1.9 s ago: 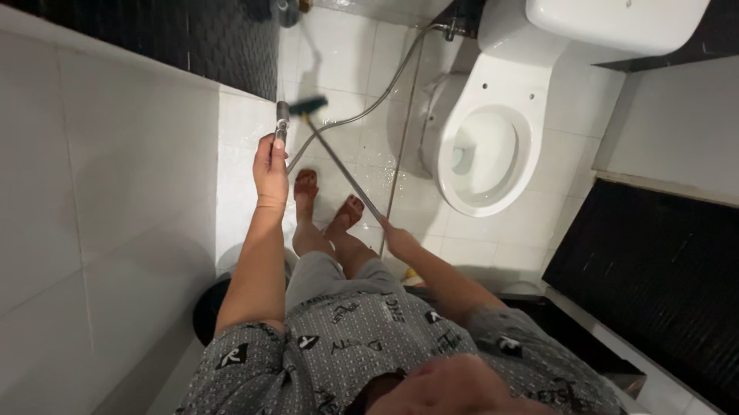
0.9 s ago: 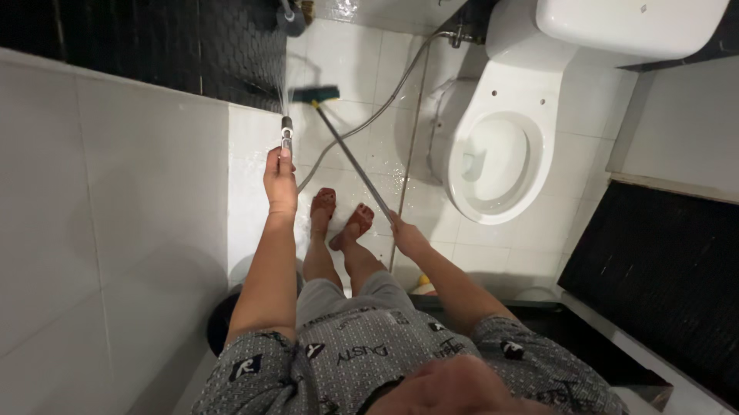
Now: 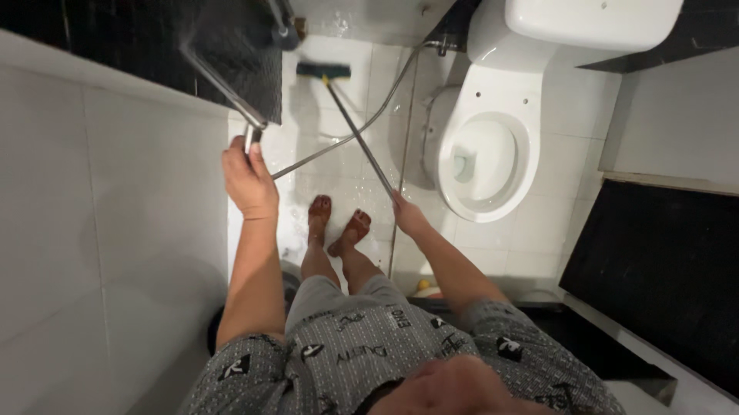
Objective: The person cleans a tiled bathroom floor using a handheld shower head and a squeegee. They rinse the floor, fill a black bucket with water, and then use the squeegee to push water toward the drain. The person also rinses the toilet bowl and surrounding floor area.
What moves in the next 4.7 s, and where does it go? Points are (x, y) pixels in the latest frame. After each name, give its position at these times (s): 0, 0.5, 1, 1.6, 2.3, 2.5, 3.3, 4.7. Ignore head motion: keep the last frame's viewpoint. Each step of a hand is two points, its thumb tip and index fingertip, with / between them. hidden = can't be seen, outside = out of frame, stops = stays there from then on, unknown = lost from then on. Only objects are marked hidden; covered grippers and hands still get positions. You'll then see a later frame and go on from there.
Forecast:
chrome handheld sprayer with hose: (254, 135) (297, 118) (341, 150) (342, 80) outside outside (402, 130) (459, 254)
green and yellow long-handled squeegee: (359, 138) (372, 178) (392, 147) (386, 115) (395, 182) (375, 204) (379, 286) (373, 257)
left hand: (256, 146)/(243, 138) (295, 129)/(288, 126) (336, 159)/(340, 161) (333, 85)/(336, 96) outside outside (400, 125)/(388, 130) (463, 251)/(453, 242)
right hand: (394, 204)/(393, 189) (403, 234)/(403, 219) (402, 203)/(406, 189) (379, 173)/(387, 162) (374, 261)/(385, 244) (368, 272)/(375, 254) (356, 350)/(366, 340) (313, 271)/(318, 269)

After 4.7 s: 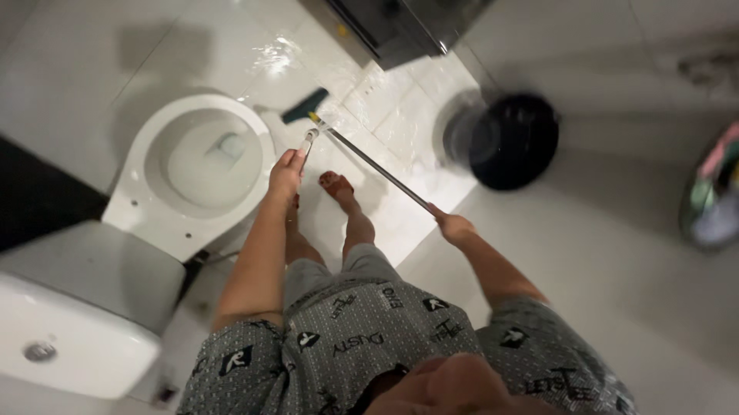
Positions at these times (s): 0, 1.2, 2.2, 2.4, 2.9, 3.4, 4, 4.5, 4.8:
chrome handheld sprayer with hose: (307, 144) (411, 249) (416, 189) (415, 188) (416, 179) (408, 144) (423, 147) (424, 154) (426, 162)
green and yellow long-handled squeegee: (381, 171) (407, 255) (433, 220) (441, 219) (427, 232) (397, 233) (430, 158) (436, 119) (429, 213)
left hand: (302, 148)/(304, 159) (404, 248)/(397, 253) (408, 188)/(401, 191) (409, 188)/(401, 189) (410, 179)/(403, 182) (402, 150)/(398, 151) (417, 155)/(413, 156) (419, 162)/(412, 161) (419, 169)/(414, 169)
right hand: (436, 217)/(430, 205) (394, 316)/(400, 306) (438, 227)/(439, 224) (435, 223)/(438, 220) (420, 248)/(425, 242) (404, 285)/(408, 273) (447, 220)/(452, 199) (449, 181)/(450, 168) (467, 273)/(459, 278)

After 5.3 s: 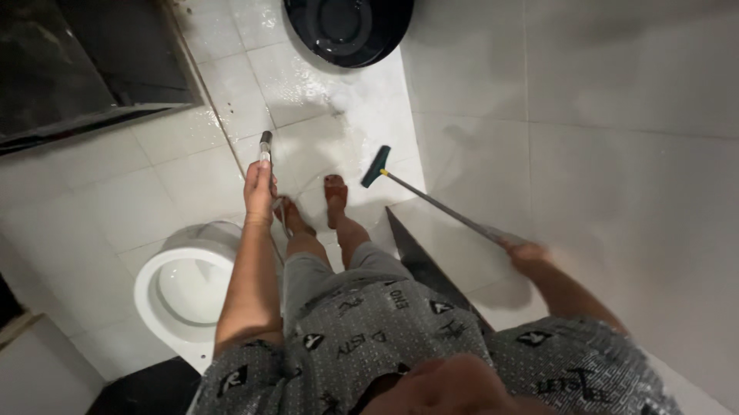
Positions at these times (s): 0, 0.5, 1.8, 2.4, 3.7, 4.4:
chrome handheld sprayer with hose: (264, 150) (263, 126) (258, 83) (279, 36) (241, 123) (379, 127)
green and yellow long-handled squeegee: (453, 213) (466, 225) (400, 182) stops
black plastic bucket: (346, 25) (346, 25) (347, 13) (342, 11) (285, 75) (294, 73)
left hand: (266, 165)/(272, 168) (260, 138)/(266, 144) (279, 94)/(266, 95) (292, 52)/(284, 47) (262, 136)/(250, 130) (365, 135)/(371, 129)
right hand: (502, 240)/(519, 249) (432, 202)/(430, 192) (339, 84)/(343, 89) (354, 86)/(348, 87) (283, 144)/(280, 138) (385, 140)/(366, 136)

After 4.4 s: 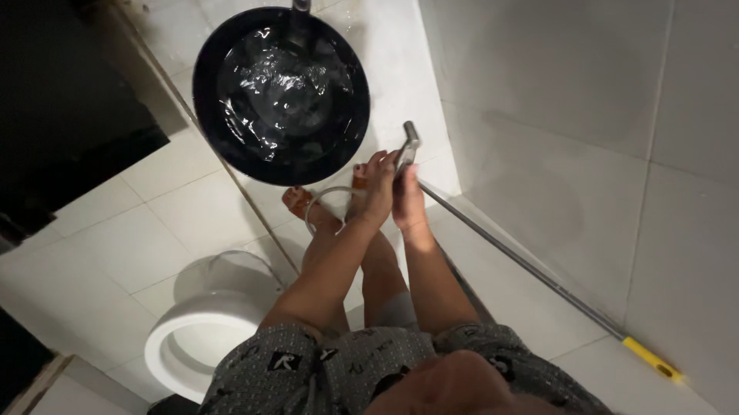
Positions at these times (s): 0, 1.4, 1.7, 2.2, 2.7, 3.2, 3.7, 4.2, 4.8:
chrome handheld sprayer with hose: (406, 152) (399, 131) (395, 127) (382, 107) (369, 121) (342, 123) (382, 106) (349, 127) (386, 168)
green and yellow long-handled squeegee: (531, 267) (447, 122) (437, 129) (397, 44) (380, 60) (361, 32) (406, 28) (383, 75) (483, 183)
left hand: (388, 167)/(395, 154) (406, 146)/(397, 137) (402, 140)/(391, 133) (388, 125)/(382, 118) (374, 130)/(363, 119) (348, 132)/(338, 123) (382, 124)/(369, 111) (352, 132)/(340, 124) (381, 183)/(375, 170)
right hand: (415, 169)/(390, 162) (458, 157)/(455, 147) (451, 174)/(452, 155) (421, 124)/(418, 105) (420, 117)/(411, 98) (396, 52)/(386, 42) (427, 89)/(425, 77) (406, 101)/(399, 85) (510, 221)/(504, 209)

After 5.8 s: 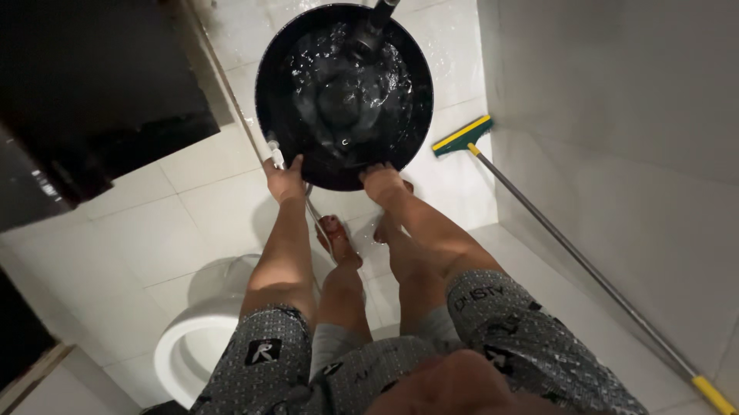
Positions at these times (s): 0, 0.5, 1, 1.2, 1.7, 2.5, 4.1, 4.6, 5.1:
chrome handheld sprayer with hose: (276, 156) (276, 167) (283, 172) (283, 172) (274, 173) (289, 193) outside hidden hidden
black plastic bucket: (344, 97) (340, 108) (336, 114) (339, 114) (341, 114) (344, 116) (340, 147) (339, 150) (338, 144)
dark round-headed scrub brush: (380, 16) (380, 16) (381, 16) (387, 10) (469, 23) hidden hidden (271, 12) (271, 12)
left hand: (299, 158)/(278, 160) (292, 178)/(291, 183) (293, 180)/(287, 176) (293, 180)/(281, 174) (299, 175)/(290, 187) (317, 194)/(314, 197) (8, 268)/outside unknown
right hand: (368, 184)/(364, 178) (369, 211)/(365, 199) (367, 15)/(381, 11) outside (457, 22)/(494, 4) (351, 207)/(349, 204) (389, 212)/(387, 204) (384, 209)/(382, 201) (392, 217)/(392, 208)

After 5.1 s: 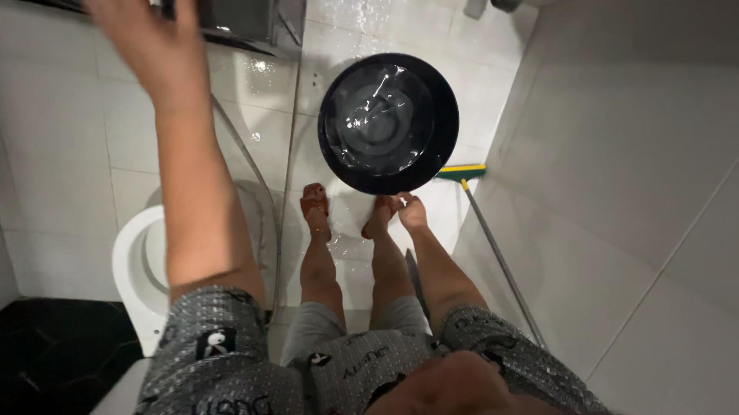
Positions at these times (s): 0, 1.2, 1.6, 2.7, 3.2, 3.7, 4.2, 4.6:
green and yellow long-handled squeegee: (502, 263) (502, 263) (502, 263) (502, 263) (502, 263) (502, 263) (502, 263) (524, 262)
black plastic bucket: (388, 122) (386, 102) (393, 70) (359, 136) (365, 135) (374, 131) (379, 132) (384, 151)
right hand: (398, 200)/(399, 194) (383, 182)/(379, 179) (395, 122)/(393, 111) (380, 141)/(385, 126) (415, 141)/(412, 145) (424, 121)/(420, 127) (457, 205)/(465, 202) (460, 229)/(470, 222)

